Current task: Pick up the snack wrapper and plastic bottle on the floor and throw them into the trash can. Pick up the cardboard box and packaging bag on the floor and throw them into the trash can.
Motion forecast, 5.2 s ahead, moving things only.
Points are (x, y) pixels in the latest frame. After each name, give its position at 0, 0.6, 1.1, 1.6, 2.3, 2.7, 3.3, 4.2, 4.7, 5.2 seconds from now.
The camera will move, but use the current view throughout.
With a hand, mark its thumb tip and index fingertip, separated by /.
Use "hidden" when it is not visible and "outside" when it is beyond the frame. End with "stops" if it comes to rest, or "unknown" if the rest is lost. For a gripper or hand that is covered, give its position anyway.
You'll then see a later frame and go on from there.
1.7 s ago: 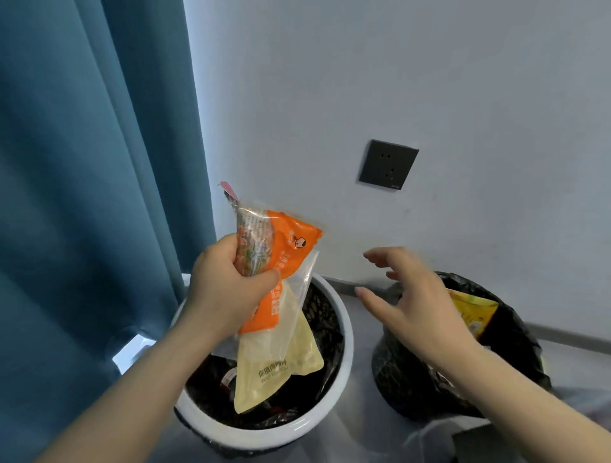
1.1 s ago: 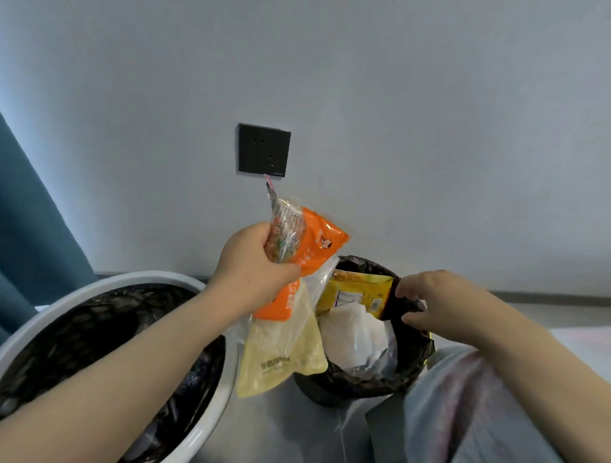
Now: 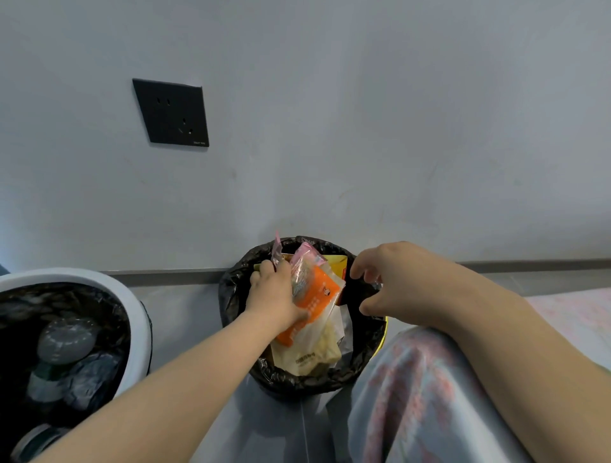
bunch of orange and yellow snack wrappers: (310, 305) (311, 309) (303, 316) (303, 316) hidden hidden hidden hidden hidden hidden
left hand: (314, 312)/(286, 268) (294, 317)/(286, 295) (134, 310)/(151, 273) unknown
right hand: (364, 294)/(344, 268) (362, 296)/(338, 271) (220, 317)/(207, 286) unknown

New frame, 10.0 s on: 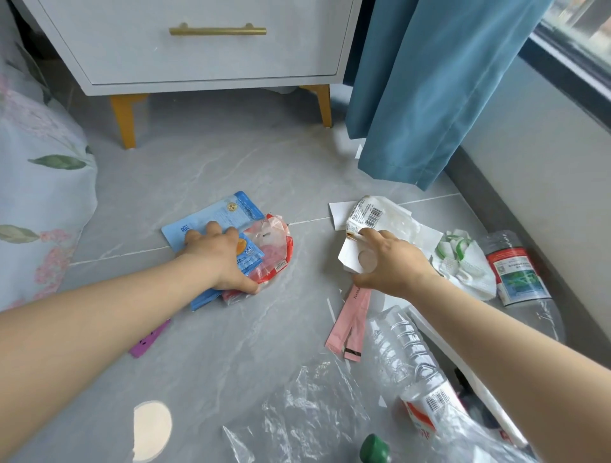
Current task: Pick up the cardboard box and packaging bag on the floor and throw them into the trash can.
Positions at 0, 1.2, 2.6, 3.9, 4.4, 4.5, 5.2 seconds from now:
bunch of blue and red-pink wrappers: (243, 248) (248, 239) (251, 259) hidden hidden hidden hidden
white cardboard box with white packaging bag: (374, 237) (401, 233) (396, 237) hidden hidden hidden hidden
left hand: (263, 291)/(232, 243) (252, 270)/(237, 234) (247, 261)/(247, 258) unknown
right hand: (351, 276)/(360, 237) (368, 215)/(422, 183) (387, 224)/(393, 218) unknown

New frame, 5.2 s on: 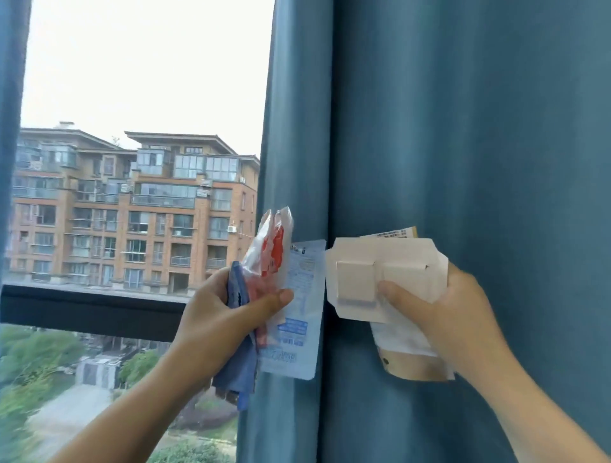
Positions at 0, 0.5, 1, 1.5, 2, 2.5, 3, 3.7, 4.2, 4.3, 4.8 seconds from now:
bunch of blue and red-pink wrappers: (270, 305) (440, 319) outside hidden hidden hidden hidden hidden hidden hidden hidden
white cardboard box with white packaging bag: (390, 291) outside hidden hidden hidden hidden hidden hidden hidden hidden hidden
left hand: (290, 295)/(266, 295) (469, 317)/(436, 308) outside unknown
right hand: (380, 283)/(391, 273) (608, 332)/outside unknown

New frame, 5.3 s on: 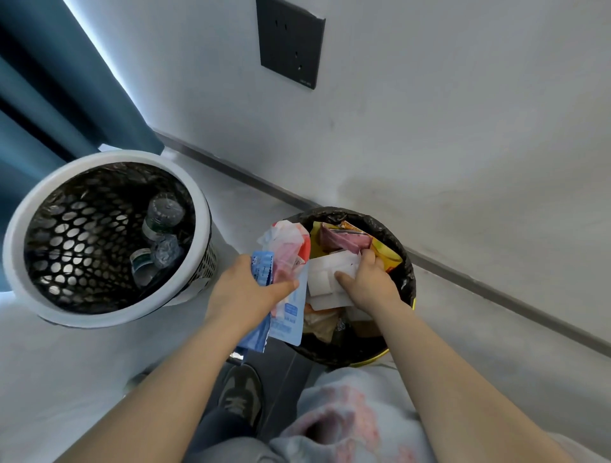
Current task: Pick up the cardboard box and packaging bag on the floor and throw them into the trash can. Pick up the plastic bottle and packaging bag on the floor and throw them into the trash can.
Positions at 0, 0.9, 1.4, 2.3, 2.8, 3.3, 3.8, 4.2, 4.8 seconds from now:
bunch of blue and red-pink wrappers: (282, 282) (299, 259) (338, 268) (327, 269) (337, 289) (347, 291) stops
white cardboard box with white packaging bag: (333, 280) (353, 335) (353, 335) (353, 335) (353, 335) hidden hidden hidden hidden
left hand: (296, 276)/(265, 270) (315, 275)/(281, 265) (344, 300)/(317, 237) (331, 325)/(325, 278) (339, 323)/(326, 305) (340, 341)/(330, 323) (349, 408)/(330, 348) unknown
right hand: (337, 270)/(361, 253) (383, 307)/(384, 290) (393, 316)/(395, 286) (398, 308)/(386, 291) (396, 312)/(393, 311) (455, 345)/(446, 334) (557, 400)/(525, 341) unknown

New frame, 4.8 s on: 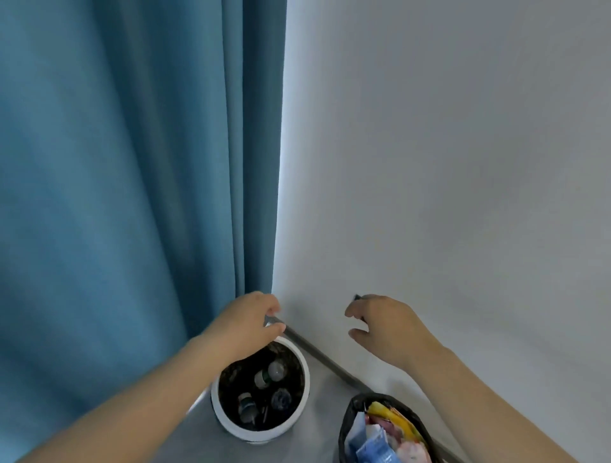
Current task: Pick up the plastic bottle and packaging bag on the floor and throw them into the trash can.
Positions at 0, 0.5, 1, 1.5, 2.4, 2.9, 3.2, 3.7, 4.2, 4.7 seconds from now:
left hand: (287, 321)/(281, 310) (66, 51)/(70, 55) unknown
right hand: (349, 325)/(341, 307) (207, 57)/(193, 56) unknown

